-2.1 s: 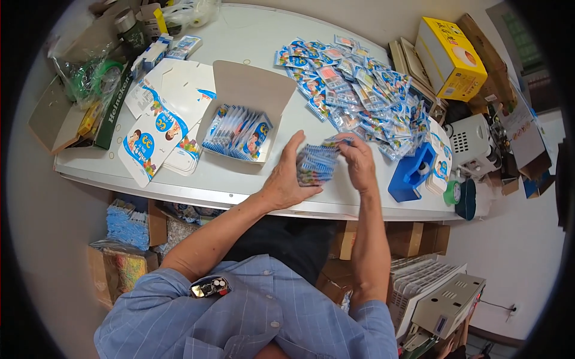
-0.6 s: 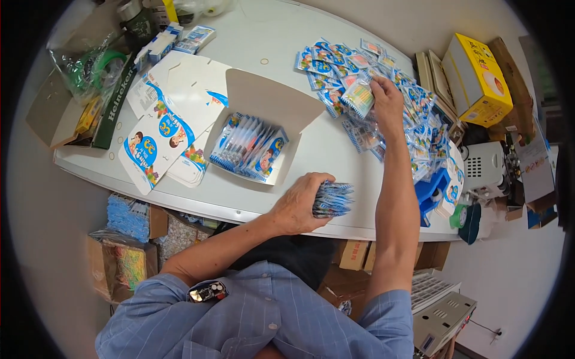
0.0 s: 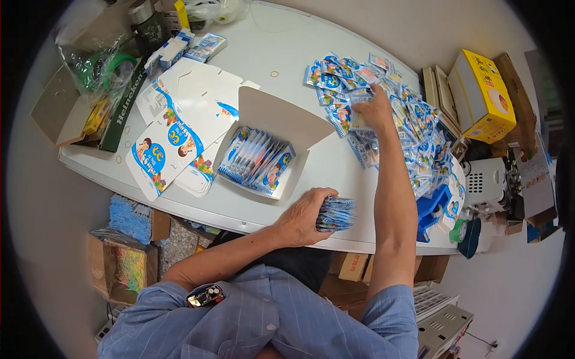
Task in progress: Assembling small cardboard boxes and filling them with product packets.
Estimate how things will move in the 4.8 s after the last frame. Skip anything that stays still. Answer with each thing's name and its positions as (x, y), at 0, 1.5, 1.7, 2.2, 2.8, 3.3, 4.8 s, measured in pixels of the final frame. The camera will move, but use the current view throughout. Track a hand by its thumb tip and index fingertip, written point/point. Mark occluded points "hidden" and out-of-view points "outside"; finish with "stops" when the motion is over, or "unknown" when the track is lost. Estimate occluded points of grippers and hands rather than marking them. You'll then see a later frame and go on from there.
stack of blue candy packets: (335, 215) (338, 211) (340, 209) (275, 147) (273, 134) (284, 136) (285, 149)
left hand: (330, 230)/(333, 193) (336, 232)/(336, 183) (335, 230)/(336, 184) (286, 198)/(271, 134) (274, 165)/(243, 118) (291, 149)/(267, 113) (293, 166)/(297, 144)
right hand: (352, 103)/(370, 84) (380, 186)/(344, 162) (378, 192)/(343, 165) (335, 159)/(332, 147) (306, 170)/(311, 160) (303, 171)/(312, 155) (298, 175)/(312, 158)

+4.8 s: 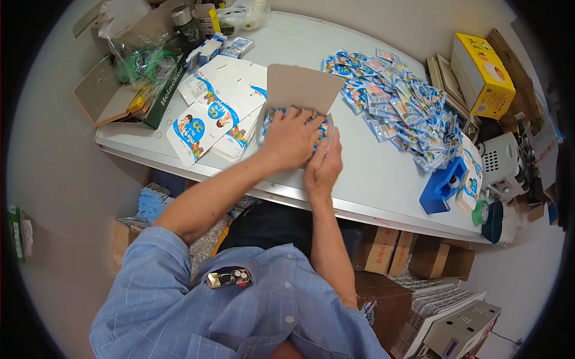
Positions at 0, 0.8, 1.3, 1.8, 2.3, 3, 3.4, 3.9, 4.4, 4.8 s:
stack of blue candy packets: (310, 121) (293, 115) (308, 122) (296, 116) (300, 122) (304, 127) (303, 129) hidden hidden hidden
small white and blue printed box: (296, 130) (292, 130) (295, 132) (291, 131) (301, 135) (300, 137) (299, 137) (301, 144) (301, 149) (303, 149)
left hand: (317, 134)/(321, 118) (310, 147)/(316, 127) (306, 155)/(312, 131) (309, 153)/(310, 129) (298, 151)/(298, 128) (283, 112)/(284, 110) (279, 111)/(285, 108) (291, 141)/(290, 127) (280, 184)/(306, 153) (280, 169)/(304, 163)
right hand: (322, 141)/(334, 129) (316, 144)/(320, 123) (326, 137)/(331, 123) (321, 134)/(318, 121) (326, 130)/(326, 114) (329, 126)/(327, 118) (332, 126)/(329, 115) (321, 142)/(333, 142) (317, 182)/(310, 162) (320, 180)/(303, 173)

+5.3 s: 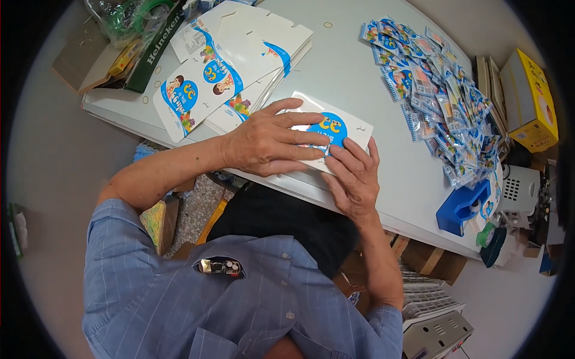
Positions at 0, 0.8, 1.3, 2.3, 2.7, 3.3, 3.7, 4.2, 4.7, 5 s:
small white and blue printed box: (325, 135) (325, 134) (346, 127) (359, 127) (357, 128) (354, 126) (355, 124) (350, 121) (339, 128) (414, 280)
strip of clear tape: hidden hidden hidden (446, 224) (356, 181) (347, 154) (345, 154) hidden hidden hidden
left hand: (299, 167)/(318, 159) (302, 169)/(319, 156) (322, 153)/(335, 146) (331, 144)/(346, 136) (327, 146)/(348, 115) (330, 151)/(355, 121) (332, 152)/(355, 133) (334, 150)/(349, 136) (311, 129)/(302, 76) (324, 115)/(330, 88)
right hand: (323, 177)/(323, 162) (328, 175)/(326, 163) (449, 215)/(457, 214) (447, 233)/(445, 225) (380, 186)/(372, 180) (350, 160)/(340, 159) (350, 159)/(340, 157) (349, 165)/(351, 160) (338, 141)/(345, 86) (386, 301)/(436, 294)

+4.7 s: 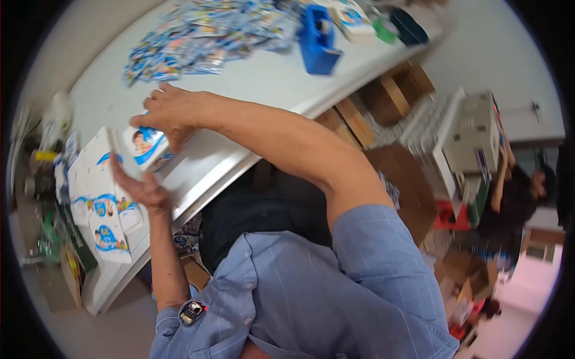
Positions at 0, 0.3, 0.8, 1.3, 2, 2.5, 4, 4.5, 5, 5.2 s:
small white and blue printed box: (153, 144) (359, 128) (406, 260) (388, 269) (368, 269) (373, 268) (386, 259) (355, 262) (348, 263) (348, 263)
large open carton with blue printed flap: hidden (376, 268) (376, 268) (376, 268) (376, 268) (376, 268) (376, 275) (345, 279) stops
left hand: (149, 164)/(115, 153) (153, 146)/(135, 133) (158, 140)/(148, 127) (249, 134)/(250, 112) (236, 139)/(235, 104) (235, 140)/(235, 104) (244, 134)/(233, 96) (256, 138)/(252, 106) (262, 141)/(262, 111) (264, 143)/(264, 112)
right hand: (179, 143)/(141, 120) (353, 172)/(389, 109) (404, 264)/(424, 257) (381, 280)/(403, 270) (375, 262)/(373, 276) (378, 262)/(368, 281) (351, 275)/(353, 277) (315, 274)/(312, 280) (331, 264)/(334, 262) (330, 257)/(334, 259)

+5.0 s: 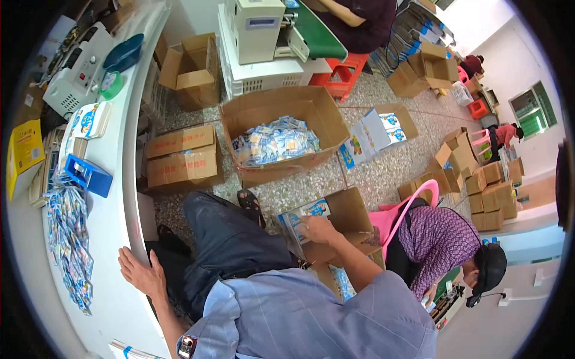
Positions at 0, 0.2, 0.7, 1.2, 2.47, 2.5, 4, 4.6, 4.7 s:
small white and blue printed box: (130, 351) (130, 351) (130, 351) (130, 351) outside outside (110, 348) (106, 342) (106, 345)
left hand: (147, 254)/(123, 246) (148, 253)/(124, 245) (148, 250)/(124, 244) (158, 237)/(131, 236) outside outside (111, 353)/outside (128, 351)/(119, 358) outside/(125, 357)
right hand: (299, 235)/(303, 228) (294, 231)/(303, 224) (294, 226)/(296, 219) (204, 208)/(200, 203) (127, 331)/(132, 328) (123, 331)/(129, 329) (88, 321)/(74, 302) (99, 330)/(81, 311) (106, 342)/(81, 316)

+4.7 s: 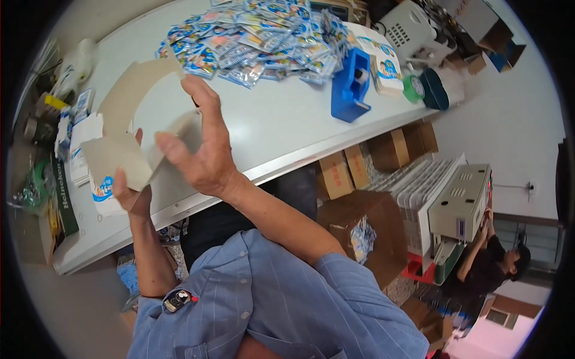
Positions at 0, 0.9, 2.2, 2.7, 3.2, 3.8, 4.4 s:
small white and blue printed box: (144, 126) (195, 140) (197, 146) (208, 157) (189, 157) (166, 109) (100, 50)
small white and blue printed box: (97, 175) (97, 175) (97, 175) (97, 175) (97, 175) (97, 175) (115, 150)
left hand: (121, 169)/(118, 133) (166, 149)/(157, 131) (175, 143)/(171, 135) (183, 153)/(179, 129) (194, 180)/(176, 141) (166, 155)/(167, 150) (95, 134)/(76, 146)
right hand: (162, 145)/(191, 84) (201, 152)/(231, 104) (203, 136)/(217, 114) (219, 146)/(220, 115) (262, 111)/(244, 105) (244, 155)/(246, 128) (240, 146)/(240, 133)

